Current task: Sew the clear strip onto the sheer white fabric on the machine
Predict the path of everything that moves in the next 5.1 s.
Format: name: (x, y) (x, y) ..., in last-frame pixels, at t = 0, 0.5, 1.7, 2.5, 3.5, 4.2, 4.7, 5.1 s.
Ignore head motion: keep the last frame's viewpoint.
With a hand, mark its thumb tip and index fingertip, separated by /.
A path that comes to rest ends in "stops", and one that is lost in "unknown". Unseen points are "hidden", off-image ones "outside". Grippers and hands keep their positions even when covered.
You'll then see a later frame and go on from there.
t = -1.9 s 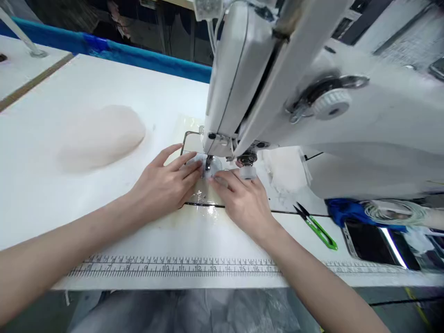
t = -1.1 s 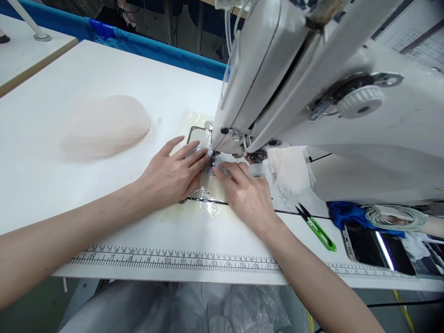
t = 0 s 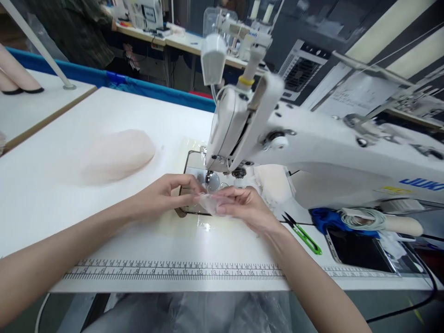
sheer white fabric piece: (210, 203) (178, 215) (101, 216) (119, 153) stops
sheer white fabric piece: hidden hidden hidden hidden (272, 186) (277, 194) (267, 246) (226, 261)
left hand: (203, 198)/(199, 203) (188, 189)/(182, 196) (87, 182)/(95, 193) (106, 132)/(112, 130) (167, 214)/(179, 200) (270, 200)/(274, 182) (265, 201)/(271, 185) (223, 277)/(213, 260)
right hand: (216, 212)/(212, 197) (198, 220)/(195, 219) (130, 203)/(118, 182) (150, 149)/(144, 131) (287, 209)/(272, 189) (291, 194)/(285, 192) (267, 266)/(263, 262) (219, 244)/(237, 258)

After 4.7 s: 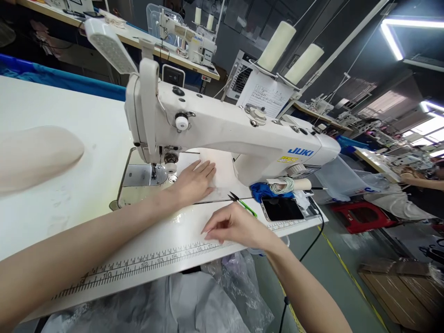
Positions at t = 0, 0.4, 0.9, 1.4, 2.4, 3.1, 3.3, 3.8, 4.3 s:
sheer white fabric piece: (205, 220) (160, 240) (124, 280) (141, 230) (144, 216) (144, 214) (144, 214) (144, 214) (141, 218)
left hand: (212, 185)/(217, 171) (157, 256)/(149, 245) (100, 229)/(104, 261) (151, 206)/(140, 215) (143, 194)/(154, 196) (143, 193)/(145, 197) (143, 192)/(144, 197) (145, 193)/(144, 197) (145, 196)/(155, 185)
right hand: (204, 236)/(205, 235) (148, 226)/(173, 236) (144, 220)/(156, 236) (144, 208)/(148, 210) (159, 192)/(153, 194) (154, 195)/(151, 191) (155, 195)/(152, 190) (154, 197)/(148, 192) (157, 197)/(151, 203)

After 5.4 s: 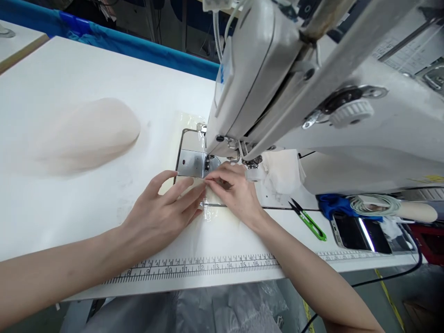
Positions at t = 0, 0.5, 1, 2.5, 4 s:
sheer white fabric piece: (207, 211) (210, 206) (208, 204) (211, 193) (210, 195)
left hand: (199, 202)/(205, 195) (199, 194)/(212, 184) (201, 194)/(211, 180) (202, 189)/(209, 175) (193, 203)/(210, 198)
right hand: (209, 179)/(205, 181) (228, 175)/(226, 161) (221, 186)/(213, 173) (231, 180)/(220, 171) (219, 200)/(213, 204)

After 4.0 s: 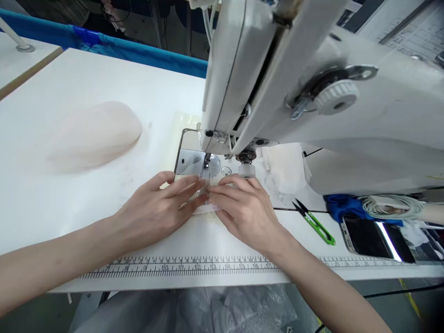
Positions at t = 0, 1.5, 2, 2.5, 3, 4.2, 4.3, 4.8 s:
sheer white fabric piece: (207, 192) (209, 179) (206, 182) (204, 182) (205, 179) (204, 176) (204, 176) (201, 180)
left hand: (190, 200)/(208, 196) (202, 176)/(206, 175) (200, 179)/(201, 182) (196, 188)/(207, 181) (193, 178)/(208, 173) (195, 172)/(205, 168) (196, 174)/(204, 166) (192, 175)/(203, 170)
right hand: (216, 198)/(210, 201) (220, 170)/(213, 168) (216, 177)/(210, 178) (214, 189)/(209, 189) (217, 180)/(208, 179) (219, 178)/(208, 172) (220, 178)/(208, 172) (219, 185)/(202, 185)

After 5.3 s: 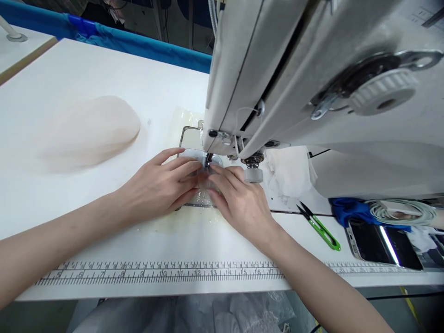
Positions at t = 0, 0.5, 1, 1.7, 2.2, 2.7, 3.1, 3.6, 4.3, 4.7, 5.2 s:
sheer white fabric piece: (204, 181) (206, 181) (205, 181) (206, 186) (205, 186) (206, 185) (207, 182) (206, 181) (205, 178) (205, 174) (204, 171)
left hand: (197, 186)/(207, 178) (197, 187)/(214, 177) (197, 187)/(211, 175) (192, 198)/(203, 194) (196, 198)/(205, 189) (196, 200)/(205, 189) (198, 193)/(207, 181) (195, 192)/(207, 181) (199, 192)/(205, 175) (200, 188)/(203, 169) (199, 179)/(200, 157)
right hand: (212, 187)/(210, 178) (212, 187)/(212, 178) (214, 186)/(213, 175) (203, 210)/(211, 190) (217, 197)/(210, 199) (217, 195)/(209, 196) (218, 190)/(209, 191) (216, 189)/(210, 185) (214, 186)/(209, 179) (214, 182)/(211, 173) (215, 184)/(215, 173)

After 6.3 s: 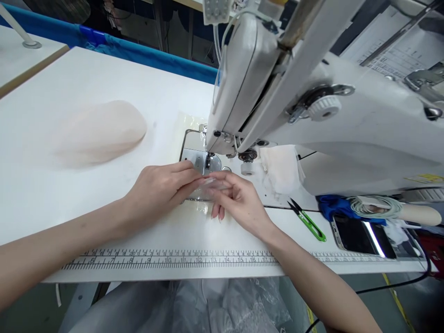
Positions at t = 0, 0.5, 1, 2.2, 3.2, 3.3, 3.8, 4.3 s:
sheer white fabric piece: (207, 191) (202, 210) (201, 220) stops
left hand: (201, 179)/(199, 182) (203, 190)/(199, 193) (200, 192)/(209, 198) (203, 189)/(198, 193) (194, 188)/(198, 190) (194, 186)/(198, 191) (197, 191)/(201, 195) (199, 190)/(200, 194)
right hand: (208, 191)/(205, 175) (208, 191)/(210, 190) (211, 193)/(208, 196) (216, 195)/(204, 186) (216, 197)/(205, 187) (216, 197)/(205, 188) (218, 197)/(210, 187) (217, 197)/(210, 190)

